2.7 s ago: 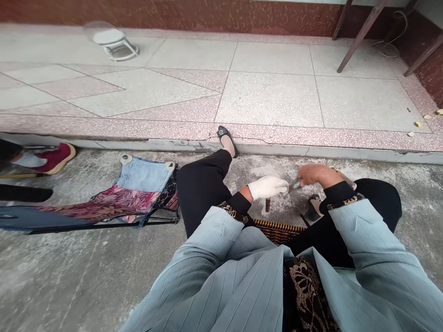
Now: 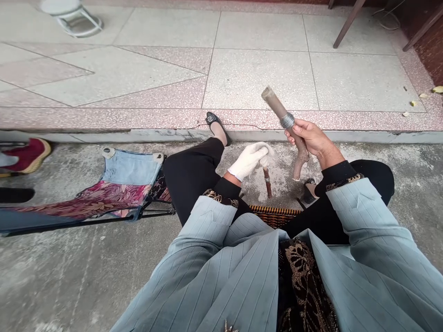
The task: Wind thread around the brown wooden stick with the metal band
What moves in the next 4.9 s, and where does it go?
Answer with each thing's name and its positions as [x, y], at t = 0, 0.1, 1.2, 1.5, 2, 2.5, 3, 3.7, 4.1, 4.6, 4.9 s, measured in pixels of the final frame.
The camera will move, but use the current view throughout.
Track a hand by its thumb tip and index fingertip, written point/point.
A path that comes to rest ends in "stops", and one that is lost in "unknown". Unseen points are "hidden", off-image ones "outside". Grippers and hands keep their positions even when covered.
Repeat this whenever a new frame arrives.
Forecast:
bent brown wooden stick with metal band: [293, 131] [297, 128] [295, 164] [297, 134] [293, 159] [296, 136] [297, 132] [295, 135] [292, 148] [297, 136] [295, 148]
thin dark reddish stick: [267, 181] [264, 184] [266, 185] [257, 181] [257, 180] [263, 177] [262, 178] [263, 174] [262, 180] [264, 176] [268, 182]
left hand: [269, 148]/[272, 153] [277, 159]/[276, 164] [275, 166]/[273, 170] [274, 156]/[273, 162] [271, 162]/[270, 166] [277, 166]/[275, 171] [277, 163]/[275, 169] [273, 156]/[271, 162] [276, 165]/[274, 170] [275, 158]/[273, 164] [278, 165]/[275, 171]
right hand: [294, 126]/[287, 126] [293, 123]/[288, 124] [293, 167]/[293, 168] [293, 135]/[285, 134] [292, 163]/[288, 163] [293, 140]/[291, 135] [294, 133]/[286, 127] [291, 138]/[284, 135] [291, 153]/[288, 150] [294, 137]/[286, 135] [294, 150]/[291, 148]

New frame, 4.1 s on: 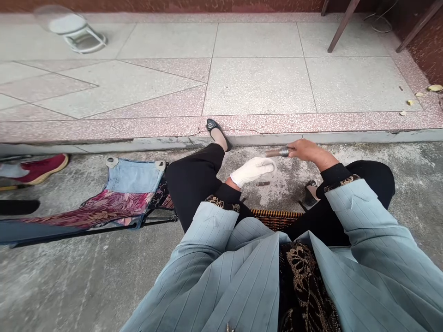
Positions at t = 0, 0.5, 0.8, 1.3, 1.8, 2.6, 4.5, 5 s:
bent brown wooden stick with metal band: [291, 151] [295, 139] [294, 150] [295, 135] [294, 171] [290, 153] [295, 170] [294, 145]
left hand: [275, 168]/[274, 173] [274, 161]/[273, 167] [277, 168]/[275, 174] [278, 164]/[276, 171] [274, 166]/[272, 171] [281, 175]/[275, 178] [270, 161]/[270, 165] [279, 170]/[277, 174]
right hand: [290, 156]/[287, 153] [292, 140]/[284, 139] [293, 152]/[290, 150] [291, 136]/[283, 129] [296, 177]/[286, 177] [289, 157]/[286, 152] [297, 172]/[286, 169] [292, 148]/[288, 142]

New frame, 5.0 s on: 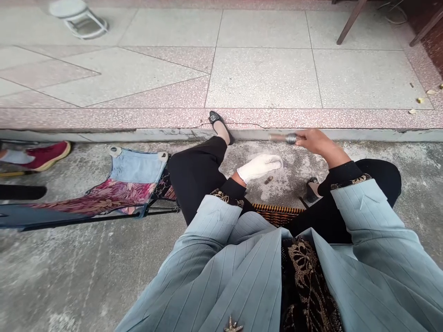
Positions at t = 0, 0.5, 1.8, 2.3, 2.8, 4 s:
bent brown wooden stick with metal band: [298, 140] [302, 133] [298, 146] [304, 127] [297, 168] [298, 131]
right hand: [296, 144]/[292, 137] [300, 137]/[289, 131] [297, 151]/[292, 147] [300, 127]/[294, 121] [297, 170]/[287, 168] [293, 132]/[290, 126]

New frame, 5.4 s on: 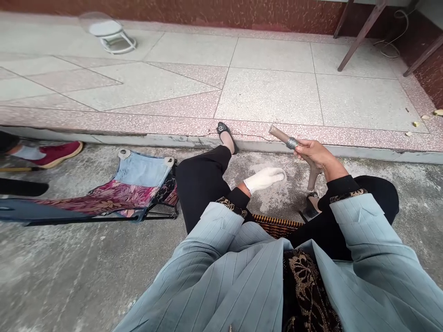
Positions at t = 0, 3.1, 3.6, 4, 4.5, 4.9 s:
bent brown wooden stick with metal band: [299, 148] [300, 148] [299, 176] [300, 152] [297, 147] [298, 173]
thin dark reddish stick: hidden hidden [272, 188] [280, 182] [275, 185] [271, 187]
left hand: [286, 175]/[284, 181] [283, 170]/[282, 178] [280, 173]/[278, 177] [268, 183]/[270, 181] [284, 173]/[286, 178] [275, 165]/[277, 168]
right hand: [294, 150]/[290, 142] [296, 149]/[288, 142] [300, 182]/[287, 179] [300, 156]/[287, 148] [292, 147]/[288, 141] [298, 178]/[286, 174]

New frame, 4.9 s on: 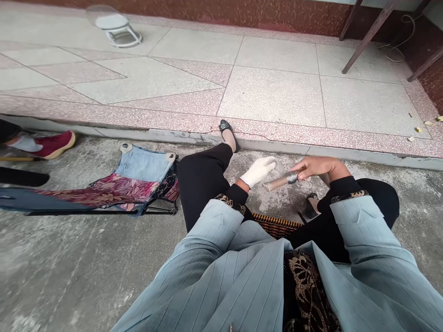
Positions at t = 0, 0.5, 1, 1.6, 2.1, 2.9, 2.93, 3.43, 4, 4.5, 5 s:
bent brown wooden stick with metal band: [299, 174] [302, 147] [301, 169] [300, 176] [301, 147] [299, 158] [298, 155] [301, 169] [300, 158] [298, 152] [298, 171]
thin dark reddish stick: [272, 187] [266, 191] [263, 186] [270, 192] hidden hidden hidden [268, 196] [276, 189] [272, 173] [263, 195]
left hand: [277, 165]/[278, 168] [287, 177]/[285, 182] [277, 166]/[279, 168] [281, 172]/[281, 174] [288, 178]/[286, 182] [282, 167]/[281, 173] [283, 168]/[282, 174] [282, 174]/[280, 177] [272, 175]/[269, 171] [278, 160]/[280, 163] [283, 175]/[280, 177]
right hand: [299, 179]/[287, 174] [297, 149]/[296, 142] [301, 175]/[288, 169] [298, 181]/[292, 179] [296, 148]/[294, 139] [297, 162]/[286, 153] [297, 158]/[287, 148] [300, 173]/[296, 171] [297, 164]/[285, 154] [295, 153]/[286, 145] [299, 174]/[292, 172]

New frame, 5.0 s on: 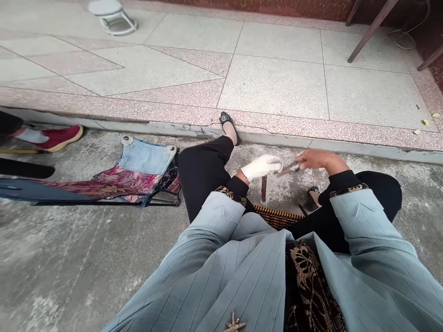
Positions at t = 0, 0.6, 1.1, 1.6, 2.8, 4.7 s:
bent brown wooden stick with metal band: [299, 164] [285, 146] [266, 156] [259, 158] hidden [294, 185]
thin dark reddish stick: [264, 187] [264, 174] [268, 182] [271, 189] [284, 160] [272, 146]
left hand: [284, 167]/[281, 170] [273, 145]/[277, 153] [246, 134]/[261, 144] [240, 131]/[258, 145] [274, 154]/[278, 150] [274, 155]/[276, 153]
right hand: [300, 167]/[293, 165] [280, 148]/[280, 135] [278, 162]/[273, 150] [272, 167]/[269, 169] [274, 165]/[279, 163] [280, 152]/[276, 144]

